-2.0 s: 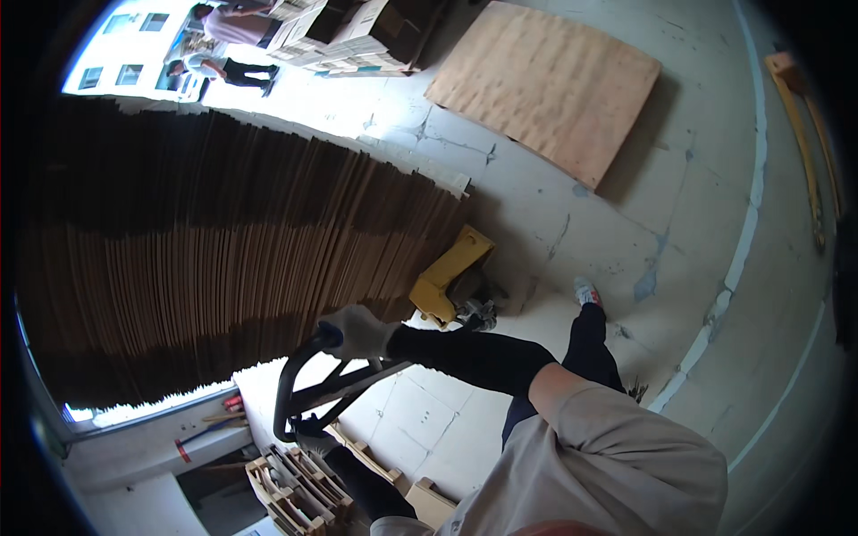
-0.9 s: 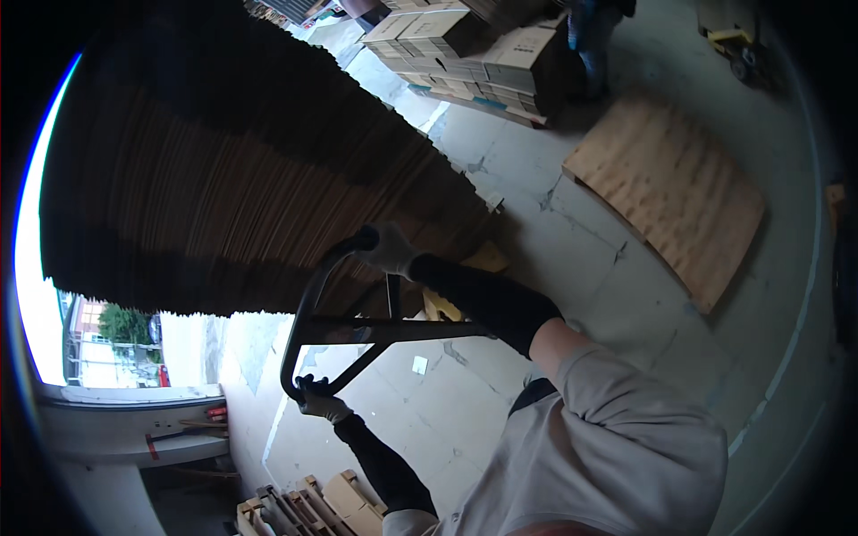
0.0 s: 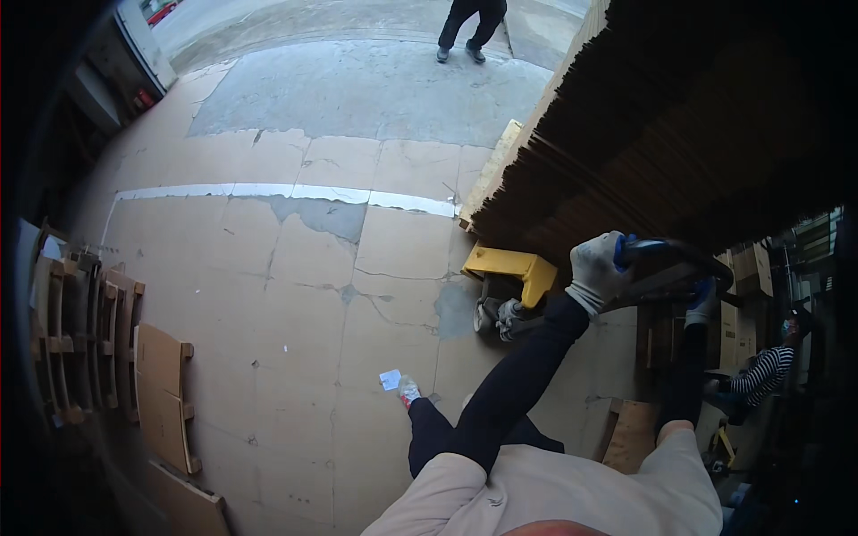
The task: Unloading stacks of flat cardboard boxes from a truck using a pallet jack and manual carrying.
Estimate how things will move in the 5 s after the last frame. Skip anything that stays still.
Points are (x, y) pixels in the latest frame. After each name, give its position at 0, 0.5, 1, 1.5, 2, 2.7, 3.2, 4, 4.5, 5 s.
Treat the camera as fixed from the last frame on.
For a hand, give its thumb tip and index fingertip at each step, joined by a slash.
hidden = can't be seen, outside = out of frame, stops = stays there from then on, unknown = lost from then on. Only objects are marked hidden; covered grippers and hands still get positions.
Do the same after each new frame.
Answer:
yellow pallet jack: (520, 279) (581, 190) (658, 193) (635, 220) (639, 219) (621, 206) (618, 198) (619, 161) (619, 156) (620, 151)
tall stack of flat cardboard boxes: (657, 141) (659, 107) (691, 91) (685, 98) (681, 105) (689, 92) (667, 94) (661, 86) (632, 100) (633, 138)
left hand: (634, 243)/(624, 242) (607, 111)/(602, 112) (609, 91)/(605, 95) (568, 68)/(559, 62) (564, 82)/(558, 80) (573, 107)/(572, 108) (553, 86)/(547, 89) (575, 72)/(572, 77) (577, 73)/(572, 75) (598, 79)/(595, 80)
right hand: (711, 268)/(707, 269) (687, 249)/(685, 247) (683, 203)/(691, 207) (672, 165)/(674, 167) (670, 168)/(671, 170) (656, 180)/(658, 183) (646, 160)/(648, 161) (649, 117)/(648, 120) (645, 104)/(644, 106) (658, 111)/(655, 111)

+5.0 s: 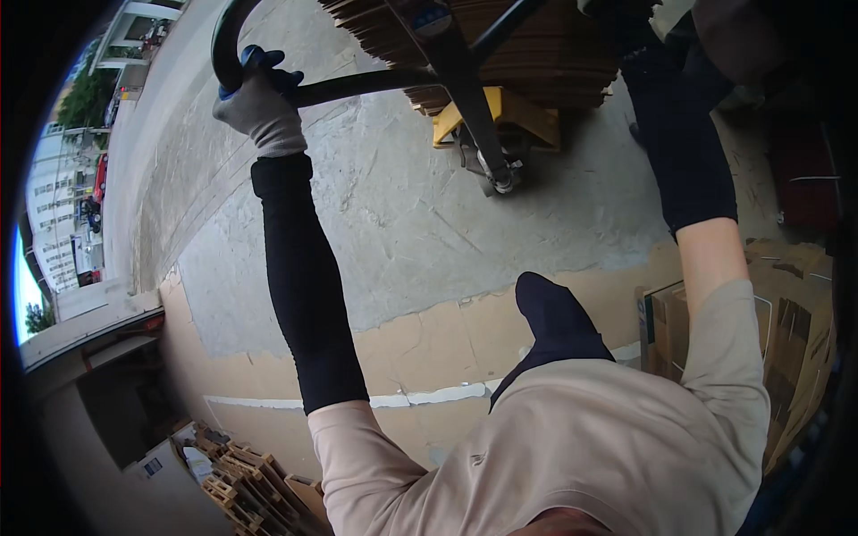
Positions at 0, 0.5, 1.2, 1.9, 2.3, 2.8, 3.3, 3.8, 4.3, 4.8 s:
yellow pallet jack: (485, 123) (451, 138) (407, 288) (453, 259) (477, 212) (446, 322) (473, 160) (438, 384) (469, 139) (497, 137)
tall stack of flat cardboard boxes: (503, 47) (472, 51) (416, 222) (462, 191) (490, 163) (458, 286) (494, 107) (427, 369) (470, 76) outside
left hand: (244, 55)/(252, 54) (256, 41)/(260, 38) (439, 347)/(411, 353) (460, 429)/(452, 421) (466, 427)/(461, 422) (450, 426)/(439, 415) (474, 406)/(471, 401) (397, 393)/(389, 369) (466, 388)/(462, 385) (337, 233)/(324, 233)
right hand: outside outside (608, 335)/(626, 314) (523, 432)/(535, 425) (516, 429)/(525, 423) (524, 428)/(536, 424) (513, 408)/(521, 400) (506, 391)/(528, 372) (513, 393)/(520, 383) (538, 209)/(561, 204)

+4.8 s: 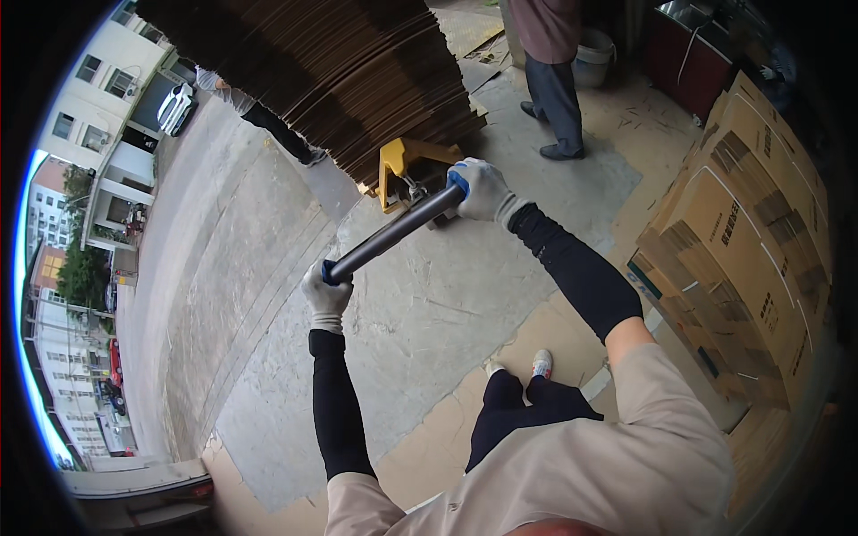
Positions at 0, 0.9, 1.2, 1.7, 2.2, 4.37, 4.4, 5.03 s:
yellow pallet jack: (406, 172) (371, 126) (395, 102) (384, 91) (377, 94) (383, 68) stops
tall stack of flat cardboard boxes: (335, 74) (309, 11) (312, 6) outside (323, 3) outside outside (317, 8)
left hand: (344, 269)/(336, 271) (253, 111)/(251, 114) (246, 88)/(246, 88) (254, 69)/(253, 71) (248, 83)/(249, 83) (295, 41)/(293, 43) (294, 40)/(293, 42) (300, 33)/(301, 33)
right hand: (448, 197)/(457, 186) (334, 45)/(344, 42) (320, 30)/(328, 29) (315, 22)/(323, 23) (304, 47)/(309, 46) (341, 17)/(347, 18) (341, 16)/(347, 17) (345, 10)/(351, 11)

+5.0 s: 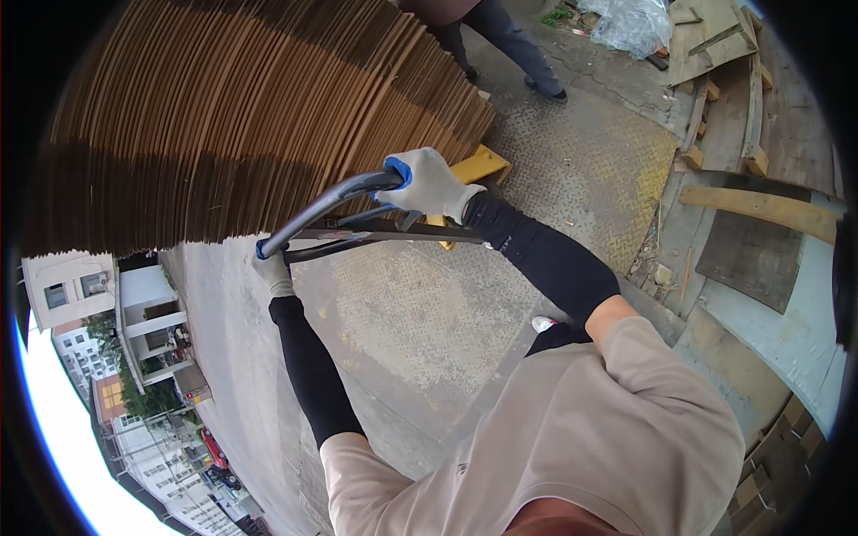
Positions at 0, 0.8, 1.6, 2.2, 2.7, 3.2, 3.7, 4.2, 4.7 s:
yellow pallet jack: (459, 181) (452, 204) stops
tall stack of flat cardboard boxes: (255, 127) (217, 80) stops
left hand: (273, 235)/(275, 234) (242, 235)/(264, 220) (311, 221)/(283, 223) (305, 233)/(279, 239) (230, 236)/(228, 238) unknown
right hand: (381, 195)/(395, 182) (331, 315)/(343, 303) (328, 301)/(344, 287) (401, 279)/(398, 244) (455, 103)/(462, 86) unknown

